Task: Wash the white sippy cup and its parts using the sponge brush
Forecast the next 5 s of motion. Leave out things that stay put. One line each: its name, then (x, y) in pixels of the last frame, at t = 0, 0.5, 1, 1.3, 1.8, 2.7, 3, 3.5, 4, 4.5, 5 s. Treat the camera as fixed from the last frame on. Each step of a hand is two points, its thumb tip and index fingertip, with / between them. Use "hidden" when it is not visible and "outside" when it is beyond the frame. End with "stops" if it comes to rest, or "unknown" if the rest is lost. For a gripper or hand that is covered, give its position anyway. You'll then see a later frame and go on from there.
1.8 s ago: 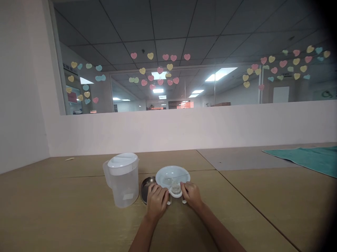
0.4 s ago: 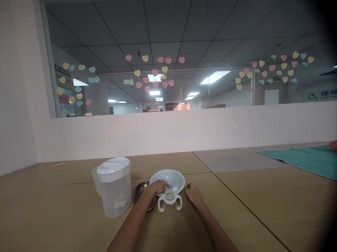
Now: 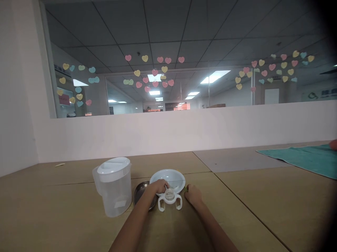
yellow sponge brush with green handle: hidden hidden (185, 183) (187, 181) (191, 171) (174, 180) (172, 185) (173, 183) (172, 178) (171, 182) (171, 183)
clear silicone nipple: hidden hidden (165, 180) (161, 172) (158, 175) (153, 177) (152, 178) (152, 179) (159, 182) (152, 180) (151, 179)
left hand: (164, 193)/(170, 191) (168, 190)/(172, 187) (167, 182)/(168, 181) (164, 173)/(163, 174) (160, 178)/(160, 177) (154, 181)/(153, 178) (153, 182)/(153, 179) (154, 182)/(153, 179) (158, 185)/(158, 182) (154, 183)/(154, 181) (153, 182)/(152, 181)
right hand: (189, 192)/(187, 192) (189, 192)/(186, 191) (189, 191)/(187, 191) (190, 189)/(188, 190) (197, 179)/(194, 177) (183, 178)/(186, 187) (181, 181)/(185, 188) (182, 178)/(185, 186) (183, 177)/(186, 185) (181, 179)/(184, 187) (181, 180)/(184, 187)

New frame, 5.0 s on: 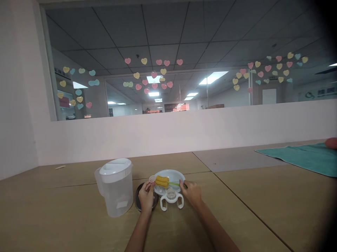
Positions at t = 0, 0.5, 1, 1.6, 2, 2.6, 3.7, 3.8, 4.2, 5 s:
yellow sponge brush with green handle: (171, 183) (175, 181) (172, 180) (172, 179) (173, 178) (174, 177) (176, 177) (176, 177) (174, 178) (171, 186)
clear silicone nipple: (152, 179) (151, 177) (156, 180) (155, 178) (150, 176) (142, 178) hidden hidden hidden hidden
left hand: (154, 183)/(153, 181) (153, 181)/(152, 179) (159, 183)/(158, 182) (154, 181)/(153, 180) (151, 181)/(149, 179) (145, 181)/(144, 180) (163, 182)/(163, 181) (162, 180)/(163, 180) (159, 187)/(161, 185) (153, 190)/(159, 177)
right hand: (181, 180)/(184, 187) (186, 179)/(186, 184) (185, 179)/(185, 186) (186, 178)/(185, 186) (186, 177)/(185, 185) (187, 178)/(186, 183) (188, 178)/(187, 183) (188, 178)/(187, 183) (187, 177)/(185, 185) (184, 182)/(186, 188)

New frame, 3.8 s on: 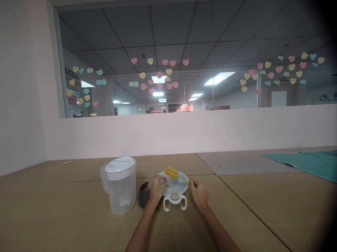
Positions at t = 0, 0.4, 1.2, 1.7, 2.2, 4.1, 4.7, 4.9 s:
yellow sponge brush with green handle: (180, 177) (177, 178) (174, 186) (175, 184) (174, 188) (182, 176) (181, 178) (180, 181)
clear plastic dome cap: (163, 181) (161, 186) (158, 182) (162, 182) (159, 185) (146, 191) stops
left hand: (165, 180)/(166, 180) (162, 186)/(165, 185) (156, 189)/(162, 177) (163, 188)/(162, 178) (158, 184)/(157, 178) (171, 182)/(169, 185) (165, 182)/(166, 181) (161, 183)/(162, 180)
right hand: (192, 179)/(190, 185) (191, 179)/(189, 187) (188, 183)/(189, 190) (190, 182)/(191, 190) (188, 183)/(189, 191) (196, 178)/(194, 183) (194, 180)/(193, 184) (194, 181)/(194, 186)

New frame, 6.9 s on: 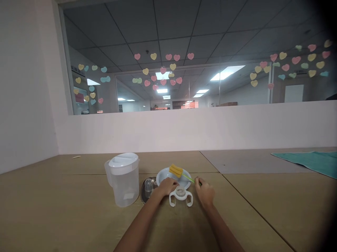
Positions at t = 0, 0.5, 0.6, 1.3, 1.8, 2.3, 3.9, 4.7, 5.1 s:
white two-handled sippy cup: (181, 195) (181, 195) (181, 195) (181, 195) (181, 195) (181, 195) (188, 207) (157, 187) (151, 186)
yellow sponge brush with green handle: (184, 176) (184, 177) (184, 175) (180, 185) (180, 182) (179, 184) (181, 180) (186, 181) (182, 185)
white screw collar ring: hidden (172, 185) (169, 176) (165, 183) (152, 185) (154, 191) (154, 195) hidden hidden
right hand: (198, 178)/(197, 182) (197, 178)/(197, 182) (197, 178)/(196, 182) (194, 179)/(194, 188) (195, 179)/(195, 187) (194, 180)/(194, 187) (195, 178)/(193, 184) (196, 178)/(196, 188) (195, 180)/(195, 188)

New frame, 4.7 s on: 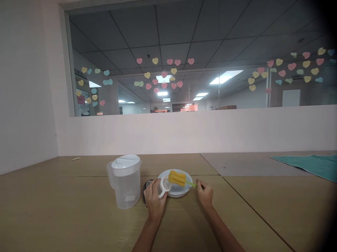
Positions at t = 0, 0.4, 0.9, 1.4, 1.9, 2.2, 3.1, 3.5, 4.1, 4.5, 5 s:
yellow sponge brush with green handle: (187, 183) (183, 187) (184, 185) (180, 187) (174, 189) (178, 187) (177, 188) (178, 188) (176, 188) (177, 187) (187, 178)
left hand: (164, 189)/(160, 180) (158, 188)/(155, 179) (158, 188)/(155, 179) (158, 189)/(158, 181) (163, 190)/(165, 183) (157, 190)/(161, 181) (160, 189)/(163, 180) (173, 195)/(168, 181) (170, 193)/(170, 184) (166, 190)/(168, 181) (157, 189)/(162, 178)
right hand: (197, 179)/(198, 190) (196, 182)/(196, 190) (197, 181)/(197, 189) (195, 182)/(195, 190) (189, 183)/(190, 193) (193, 181)/(194, 191) (193, 183)/(195, 194) (192, 183)/(194, 194) (193, 183)/(194, 194) (194, 181)/(196, 192) (203, 178)/(202, 184)

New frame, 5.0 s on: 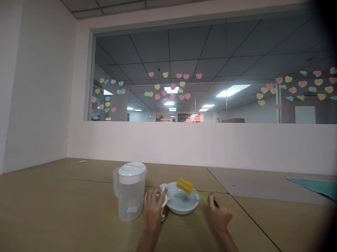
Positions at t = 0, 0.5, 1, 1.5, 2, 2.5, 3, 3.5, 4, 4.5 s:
white two-handled sippy cup: (160, 196) (159, 197) (160, 197) (160, 197) (176, 211) (185, 216) stops
yellow sponge brush with green handle: (195, 192) (206, 190) (202, 206) (201, 211) (202, 217) stops
left hand: (162, 201)/(168, 189) (165, 200)/(172, 194) (166, 201)/(171, 194) (160, 201)/(169, 191) (184, 222)/(179, 204) (188, 223)/(183, 202) (160, 204)/(162, 203) (154, 208)/(160, 205) (166, 208)/(167, 211) (168, 207)/(168, 212)
right hand: (213, 194)/(211, 201) (214, 198)/(212, 202) (205, 205)/(203, 211) (199, 209)/(201, 214) (204, 200)/(203, 207) (199, 198)/(198, 197) (199, 199)/(196, 201) (200, 195)/(199, 195) (198, 197)/(196, 195) (196, 197)/(194, 197)

